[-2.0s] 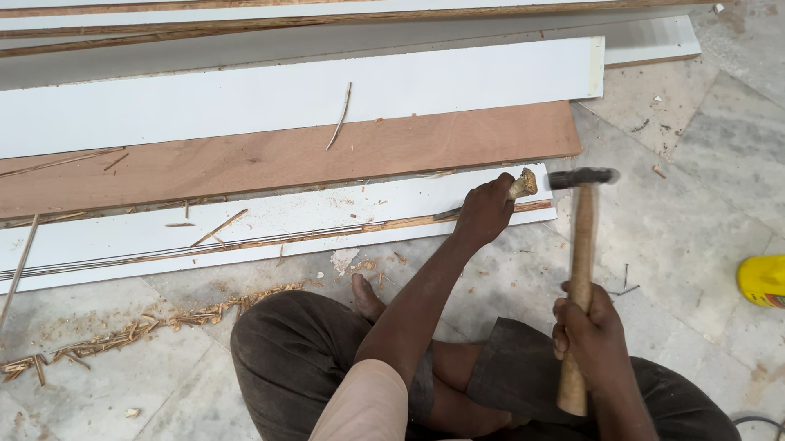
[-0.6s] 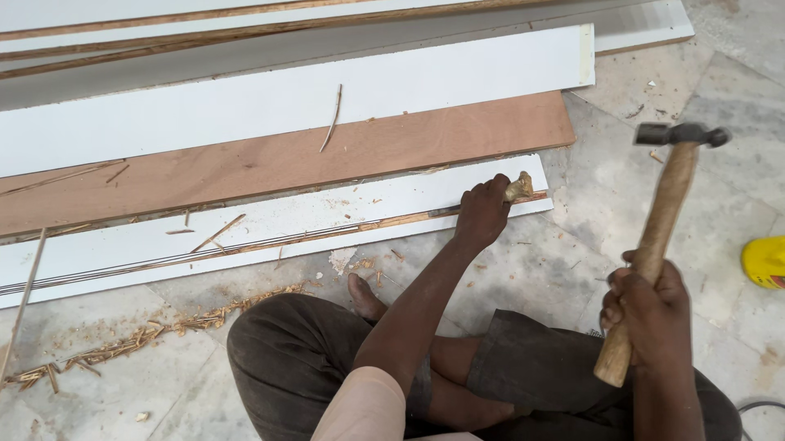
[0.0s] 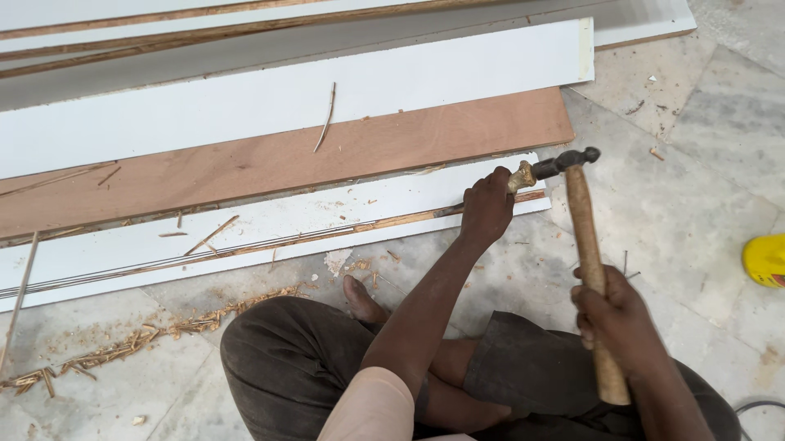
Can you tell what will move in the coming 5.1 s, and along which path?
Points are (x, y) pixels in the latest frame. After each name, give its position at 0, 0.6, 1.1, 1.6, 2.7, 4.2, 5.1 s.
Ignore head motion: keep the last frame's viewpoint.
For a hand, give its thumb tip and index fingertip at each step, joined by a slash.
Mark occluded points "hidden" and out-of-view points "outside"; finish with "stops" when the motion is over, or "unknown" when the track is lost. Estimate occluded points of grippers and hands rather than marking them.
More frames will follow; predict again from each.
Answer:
ball-peen hammer with wooden handle: (587, 251) (645, 227) (582, 253) (615, 230) (632, 229) (543, 238) (604, 338)
chisel with worn wooden handle and green neck: (491, 194) (474, 202) (474, 201) (458, 199) (446, 201) (409, 143) (389, 211)
left hand: (508, 194)/(506, 179) (494, 199)/(489, 187) (495, 201)/(491, 187) (481, 197)/(475, 187) (469, 205)/(466, 192) (435, 154)/(424, 141) (406, 218)/(402, 181)
right hand: (576, 287)/(577, 277) (613, 275)/(616, 260) (570, 289)/(571, 279) (594, 274)/(595, 259) (605, 273)/(606, 254) (531, 269)/(529, 256) (530, 239)/(536, 223)

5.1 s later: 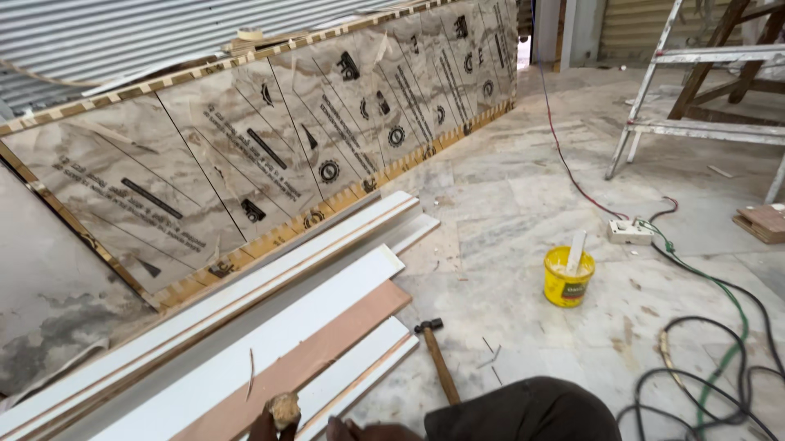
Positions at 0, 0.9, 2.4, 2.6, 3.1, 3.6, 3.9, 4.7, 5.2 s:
chisel with worn wooden handle and green neck: (282, 414) outside (315, 440) (316, 416) (323, 339) (296, 346) (318, 352) (314, 372) (317, 379)
left hand: (295, 412)/(284, 389) outside/(315, 434) outside outside outside/(277, 413) (287, 428)/(273, 418) outside/(366, 424) outside outside
right hand: (370, 374)/(374, 365) outside outside outside (317, 364)/(323, 358) (299, 365)/(303, 369) (324, 368)/(327, 367) (320, 379)/(320, 389) (322, 388)/(324, 395)

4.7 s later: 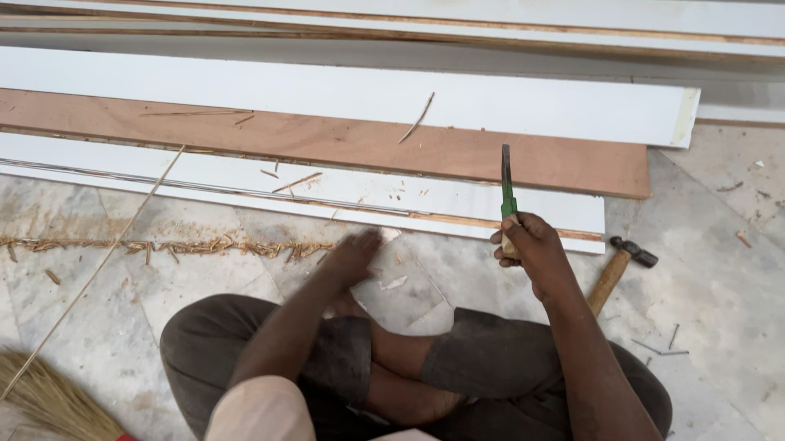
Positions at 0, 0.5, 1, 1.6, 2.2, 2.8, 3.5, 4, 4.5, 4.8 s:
ball-peen hammer with wooden handle: (610, 277) (610, 277) (610, 277) (610, 277) (610, 277) (611, 298) (698, 260) (551, 288) (544, 310) (600, 291)
chisel with worn wooden handle and green neck: (509, 205) (506, 215) (504, 222) (483, 241) (493, 237) (490, 230) (478, 226) (483, 223) stops
left hand: (375, 276)/(378, 238) (436, 305)/(446, 263) (371, 261)/(370, 257) (378, 231)/(369, 214) (516, 255)/(530, 216) (513, 243)/(517, 225) (508, 238)/(505, 217) (516, 232)/(507, 217) stops
right hand: (508, 220)/(500, 224) (503, 232)/(499, 234) (503, 237)/(499, 238) (495, 255)/(496, 251) (523, 234)/(535, 225) (596, 332)/(609, 353) (704, 274)/(681, 266) (557, 312)/(529, 292) (550, 312)/(532, 308) (594, 315)/(568, 306)

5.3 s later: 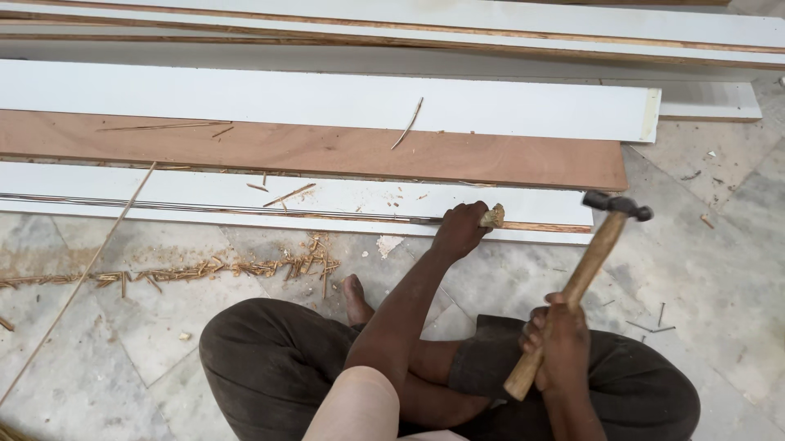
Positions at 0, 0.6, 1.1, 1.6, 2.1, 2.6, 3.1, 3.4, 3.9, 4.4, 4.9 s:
ball-peen hammer with wooden handle: (583, 277) (511, 300) (515, 304) (550, 298) (526, 306) (487, 310) (468, 325) (457, 330) (449, 328) (446, 329) (453, 337)
chisel with worn wooden handle and green neck: (461, 219) (454, 221) (449, 223) (443, 223) (440, 221) (432, 218) (281, 168) (375, 216) (292, 176) (390, 198) (475, 226)
left hand: (489, 226)/(482, 216) (480, 233)/(478, 221) (472, 233)/(469, 221) (467, 238)/(468, 225) (459, 236)/(464, 222) (451, 232)/(456, 219) (304, 164)/(286, 153) (393, 213)/(396, 201) (294, 176)/(290, 165) (434, 202)/(419, 173) (506, 242)/(500, 222)
right hand: (557, 297)/(546, 299) (495, 310)/(492, 323) (504, 314)/(496, 328) (527, 311)/(519, 319) (502, 318)/(496, 320) (471, 319)/(474, 327) (460, 322)/(455, 333) (451, 332)/(445, 342) (444, 330)/(440, 340) (435, 339)/(435, 339) (444, 343)/(441, 341)

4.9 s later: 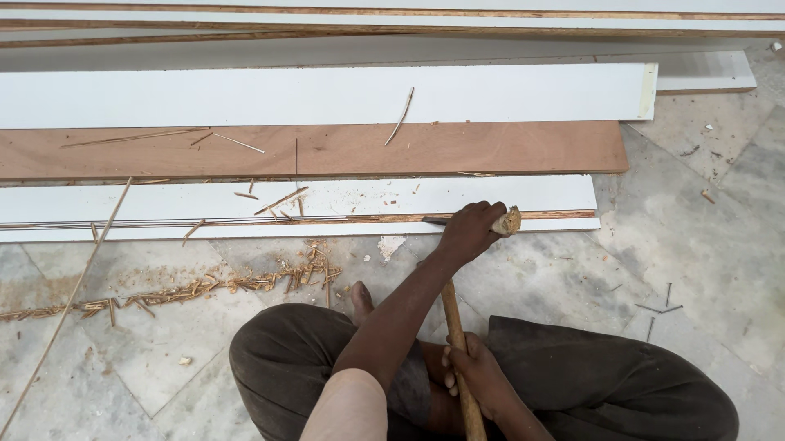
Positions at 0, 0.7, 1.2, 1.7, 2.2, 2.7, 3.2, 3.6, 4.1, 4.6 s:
ball-peen hammer with wooden handle: (457, 343) (595, 305) (580, 294) (644, 282) (580, 277) (583, 271) (518, 287) (520, 289) (538, 281) (576, 288)
chisel with worn wooden handle and green neck: (472, 222) (472, 217) (472, 216) (459, 212) (454, 211) (448, 207) (440, 210) (438, 210) (427, 207) (432, 203)
left hand: (506, 237)/(498, 217) (497, 225)/(492, 214) (495, 223)/(490, 212) (482, 216)/(478, 204) (478, 213)/(474, 202) (473, 212)/(467, 202) (465, 215)/(462, 203) (461, 215)/(458, 204) (446, 217)/(444, 206) (453, 204)/(449, 194)
right hand: (448, 348)/(444, 345) (563, 337)/(564, 323) (546, 319)/(549, 315) (607, 315)/(608, 305) (557, 306)/(555, 295) (546, 302)/(546, 301) (505, 312)/(502, 308) (507, 316)/(507, 308) (523, 305)/(520, 296) (554, 307)/(552, 305)

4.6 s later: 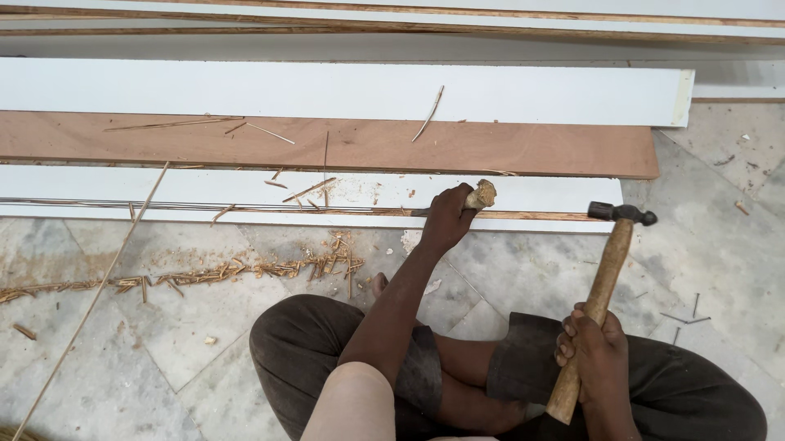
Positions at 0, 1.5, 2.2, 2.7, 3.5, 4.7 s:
ball-peen hammer with wooden handle: (600, 294) (560, 269) (535, 287) (555, 266) (507, 293) (587, 245)
chisel with worn wooden handle and green neck: (454, 205) (448, 205) (447, 211) (441, 212) (407, 202) (448, 203)
left hand: (475, 207)/(471, 197) (469, 207)/(465, 197) (467, 216)/(466, 205) (462, 214)/(459, 205) (428, 199)/(418, 186) (471, 207)/(465, 196)
right hand: (577, 312)/(575, 310) (540, 295)/(541, 288) (521, 306)/(519, 305) (534, 294)/(535, 289) (495, 311)/(494, 309) (555, 281)/(557, 276)

